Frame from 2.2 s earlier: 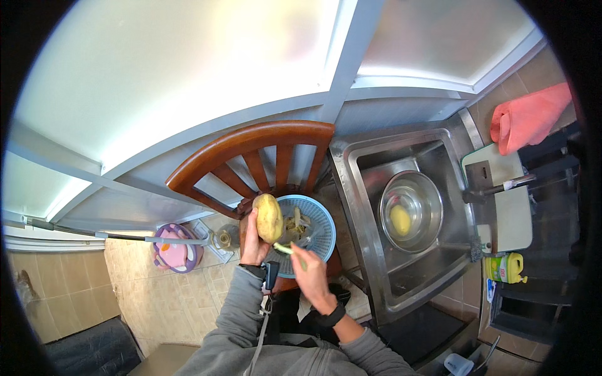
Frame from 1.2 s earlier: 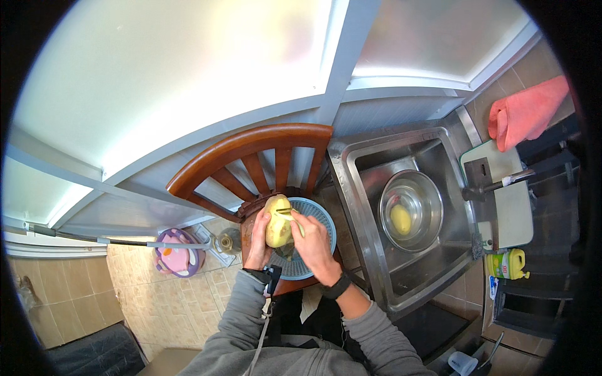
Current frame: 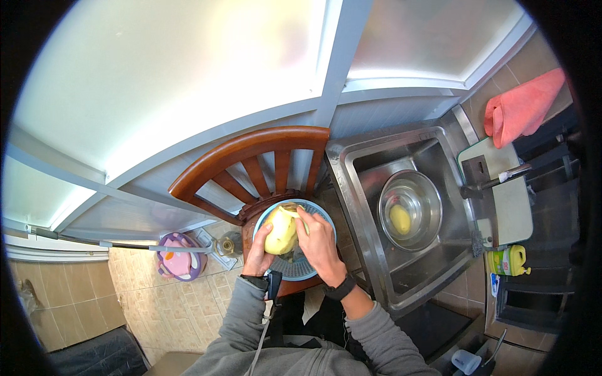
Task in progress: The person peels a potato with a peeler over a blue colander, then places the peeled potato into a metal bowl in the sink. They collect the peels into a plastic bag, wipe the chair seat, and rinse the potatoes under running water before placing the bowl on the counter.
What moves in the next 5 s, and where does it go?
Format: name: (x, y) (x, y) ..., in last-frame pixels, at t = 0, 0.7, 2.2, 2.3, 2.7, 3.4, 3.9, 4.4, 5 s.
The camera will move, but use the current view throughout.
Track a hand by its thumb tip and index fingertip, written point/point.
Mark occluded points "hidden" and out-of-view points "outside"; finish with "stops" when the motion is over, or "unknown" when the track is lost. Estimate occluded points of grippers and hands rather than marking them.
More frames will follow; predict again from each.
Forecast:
large partly peeled potato: (280, 231) (277, 224) (272, 211) (272, 212) (279, 218) (270, 219) (276, 225) (271, 218) (278, 226)
light green peeler: (299, 217) (295, 226) (290, 254) (293, 253) (297, 226) (301, 235) (298, 210) (290, 241) (306, 208)
left hand: (268, 224)/(278, 217) (266, 220)/(276, 213) (263, 210)/(272, 204) (263, 211)/(271, 204) (274, 219)/(277, 209) (254, 218)/(269, 210) (267, 223)/(272, 211) (263, 215)/(271, 207) (257, 216)/(279, 213)
right hand: (298, 221)/(300, 208) (295, 232)/(296, 218) (293, 256)/(293, 242) (294, 254)/(295, 240) (295, 231)/(297, 217) (304, 238)/(303, 226) (297, 212)/(298, 201) (292, 247)/(292, 233) (308, 212)/(307, 202)

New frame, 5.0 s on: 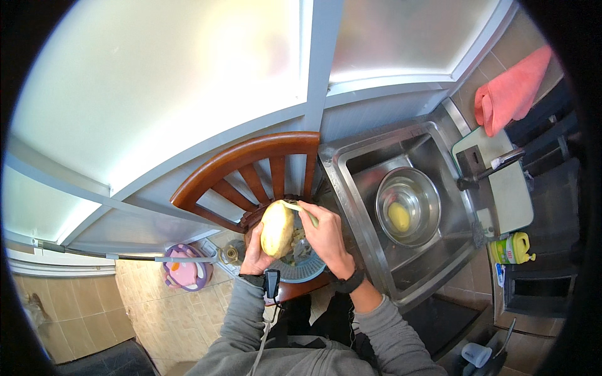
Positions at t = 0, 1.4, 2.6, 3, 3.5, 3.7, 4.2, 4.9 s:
large partly peeled potato: (277, 229) (271, 225) (274, 231) (277, 232) (277, 228) (275, 226) (279, 228) (267, 217)
light green peeler: (301, 210) (299, 230) (290, 217) (287, 223) (288, 241) (286, 248) (293, 223) (299, 248)
left hand: (257, 221)/(278, 217) (257, 220)/(271, 214) (255, 224)/(274, 217) (263, 224)/(279, 217) (264, 220)/(281, 216) (259, 215)/(277, 212) (270, 219)/(280, 214) (249, 209)/(272, 204)
right hand: (302, 213)/(302, 203) (299, 236)/(299, 224) (290, 219)/(290, 207) (289, 232)/(290, 218) (290, 248)/(290, 234) (289, 259)/(289, 244) (292, 229)/(293, 215) (301, 251)/(300, 239)

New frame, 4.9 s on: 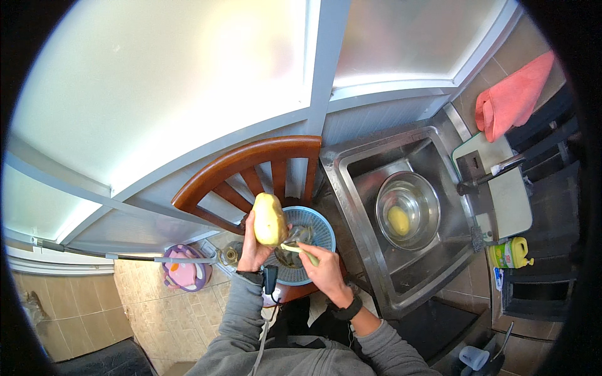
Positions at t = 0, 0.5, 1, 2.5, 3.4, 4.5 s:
large partly peeled potato: (269, 220) (275, 230) (276, 229) (269, 224) (276, 222) (273, 220)
light green peeler: (300, 251) (287, 211) (290, 244) (302, 232) (291, 251) (290, 237)
left hand: (251, 211)/(274, 207) (264, 225)/(274, 217) (258, 222)/(274, 216) (254, 219)/(269, 212) (267, 217)/(275, 210) (266, 217)/(272, 208)
right hand: (302, 254)/(301, 242) (287, 221)/(288, 207) (290, 256)/(292, 241) (303, 234)/(304, 222) (291, 259)/(292, 245) (291, 246)/(293, 232)

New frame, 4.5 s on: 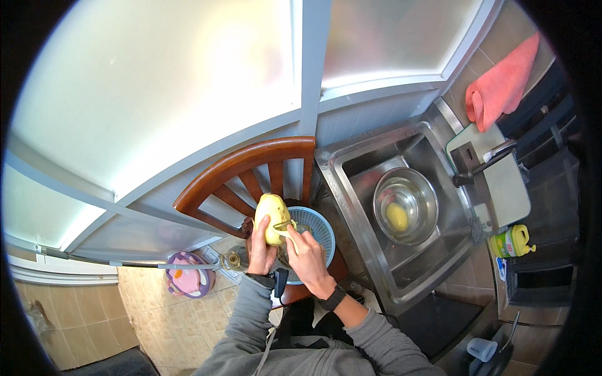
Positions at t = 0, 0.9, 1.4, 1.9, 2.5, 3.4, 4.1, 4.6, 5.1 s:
large partly peeled potato: (272, 219) (274, 227) (272, 222) (268, 223) (272, 226) (271, 227) (280, 235) (278, 235) (268, 224)
light green peeler: (289, 234) (293, 214) (287, 244) (290, 262) (290, 231) (303, 230) (298, 226) (294, 251) (295, 253)
left hand: (265, 216)/(271, 208) (259, 227)/(270, 219) (260, 221)/(270, 214) (258, 222)/(265, 215) (268, 225)/(269, 215) (254, 224)/(270, 216) (264, 228)/(280, 223) (265, 229)/(277, 223) (258, 221)/(266, 214)
right hand: (291, 242)/(291, 228) (296, 217)/(296, 205) (290, 248)/(290, 233) (293, 262)/(291, 251) (293, 234)/(294, 221) (305, 234)/(304, 219) (298, 230)/(299, 219) (296, 257)/(297, 243) (296, 257)/(295, 243)

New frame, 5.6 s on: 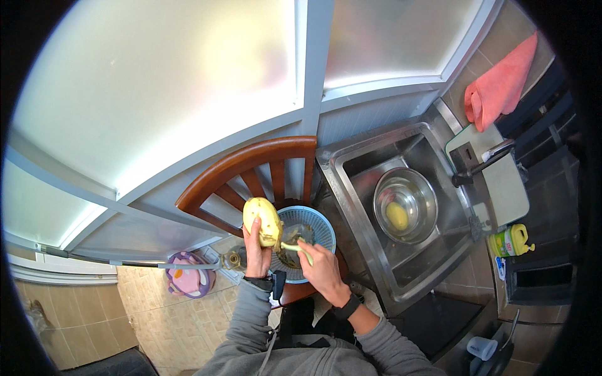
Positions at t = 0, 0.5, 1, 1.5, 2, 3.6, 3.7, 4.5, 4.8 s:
light green peeler: (298, 249) (299, 247) (296, 233) (303, 245) (302, 238) (301, 229) (300, 228) (287, 252) (302, 228)
left hand: (257, 219)/(255, 212) (248, 218)/(260, 209) (257, 222)/(269, 213) (251, 219)/(261, 208) (245, 219)/(261, 206) (245, 222)/(262, 212) (245, 222)/(262, 211) (250, 219)/(269, 207) (250, 217)/(278, 206)
right hand: (300, 253)/(299, 240) (302, 250)/(301, 237) (297, 237)/(296, 224) (305, 251)/(305, 238) (304, 241)/(302, 230) (305, 236)/(305, 223) (303, 236)/(303, 224) (292, 255)/(291, 239) (303, 234)/(303, 218)

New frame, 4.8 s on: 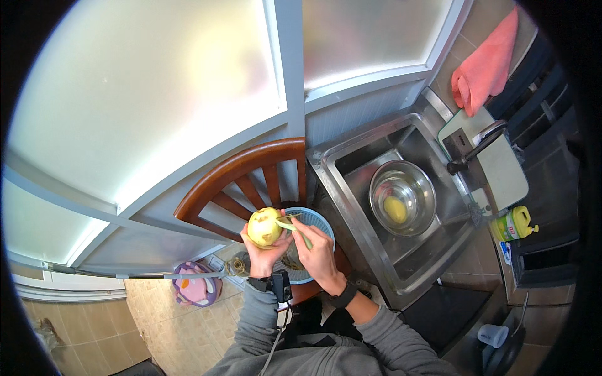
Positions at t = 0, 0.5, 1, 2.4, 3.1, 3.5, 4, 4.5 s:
large partly peeled potato: (265, 227) (264, 224) (262, 225) (263, 229) (274, 249) (272, 252) (270, 248) (279, 243)
light green peeler: (294, 228) (290, 230) (285, 248) (308, 228) (291, 238) (304, 229) (315, 224) (301, 236)
left hand: (246, 222)/(271, 209) (243, 220)/(258, 210) (242, 224)/(255, 214) (264, 236)/(257, 215) (285, 268)/(277, 224) (281, 276)/(277, 230) (282, 271)/(275, 225) (281, 260)/(278, 221)
right hand: (297, 234)/(295, 219) (293, 240)/(292, 223) (289, 250)/(286, 236) (311, 231)/(306, 215) (300, 244)/(285, 230) (312, 233)/(298, 221) (318, 233)/(305, 219) (310, 243)/(296, 229)

